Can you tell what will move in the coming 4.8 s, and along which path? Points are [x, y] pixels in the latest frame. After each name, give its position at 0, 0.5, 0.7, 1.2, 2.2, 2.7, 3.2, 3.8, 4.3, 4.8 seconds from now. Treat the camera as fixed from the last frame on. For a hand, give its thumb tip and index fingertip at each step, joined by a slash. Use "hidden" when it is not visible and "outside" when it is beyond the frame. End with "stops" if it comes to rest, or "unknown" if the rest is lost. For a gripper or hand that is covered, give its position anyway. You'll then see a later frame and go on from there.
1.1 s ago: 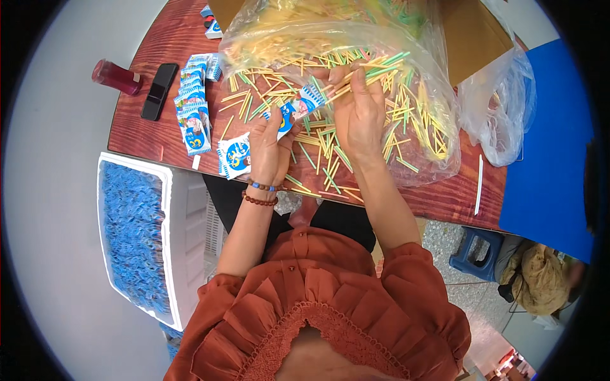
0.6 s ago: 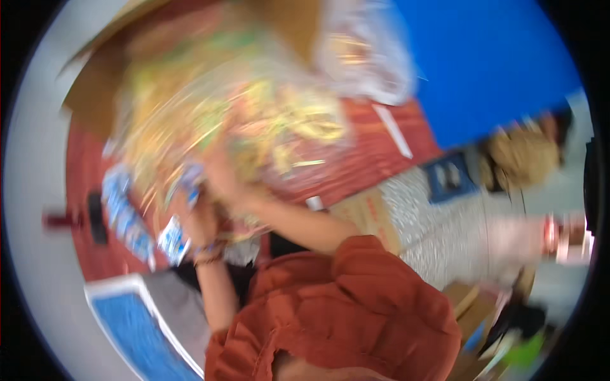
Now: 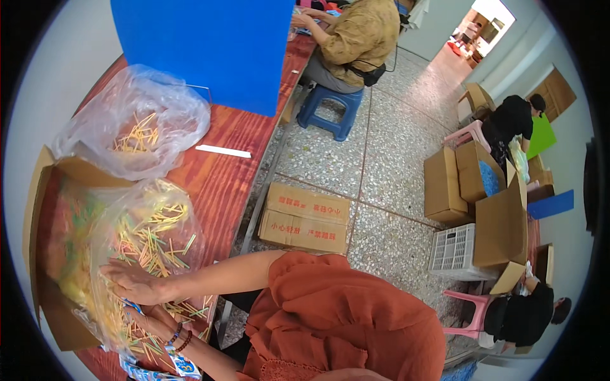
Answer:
blue and white candy packet: [132, 307] [127, 293] [125, 305] [130, 302] [126, 334] [126, 356] [174, 380] stops
blue and white candy packet: [184, 365] [184, 365] [184, 365] [184, 365] [184, 365] [184, 365] [184, 365] [182, 360] [178, 358] [160, 357]
left hand: [122, 307]/[123, 290] [123, 296]/[123, 283] [122, 310]/[122, 293] [126, 317]/[125, 304] [132, 345]/[122, 331] [139, 366]/[128, 358] outside [183, 377]/outside [180, 359]/[175, 366] [162, 360]/[158, 358]
right hand: [114, 289]/[105, 274] [112, 278]/[108, 273] [103, 283]/[100, 277] [118, 303]/[102, 283] [118, 323]/[118, 323] [113, 347]/[113, 348] [160, 376]/[164, 374] [169, 346]/[167, 342] [165, 346]/[165, 344] [159, 341]/[161, 340]

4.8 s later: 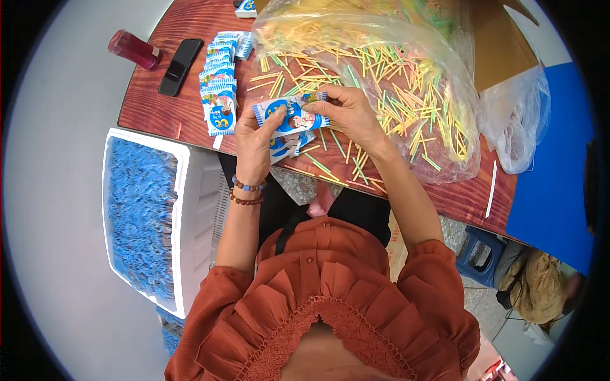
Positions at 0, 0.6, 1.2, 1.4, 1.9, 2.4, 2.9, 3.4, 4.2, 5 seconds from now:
blue and white candy packet: [292, 113] [321, 110] [334, 115] [327, 115] [325, 114] [325, 114] [323, 113] [321, 116] [329, 112] [355, 97]
bunch of yellow candy sticks: hidden hidden hidden hidden hidden hidden hidden hidden [425, 106] [419, 77]
left hand: [279, 110]/[278, 102] [297, 101]/[312, 104] [309, 103]/[321, 111] [301, 105]/[313, 110] [300, 104]/[312, 107] [298, 108]/[312, 108] [298, 104]/[309, 106] [297, 107]/[309, 110] [302, 102]/[317, 106] [327, 88]/[345, 93]
right hand: [310, 108]/[310, 111] [367, 109]/[362, 104] [401, 104]/[405, 95] [398, 113]/[415, 94] [401, 119]/[409, 102] [409, 116]/[411, 101] [416, 125]/[410, 116] [415, 137]/[412, 129] [422, 107]/[417, 101] [419, 70]/[404, 59]

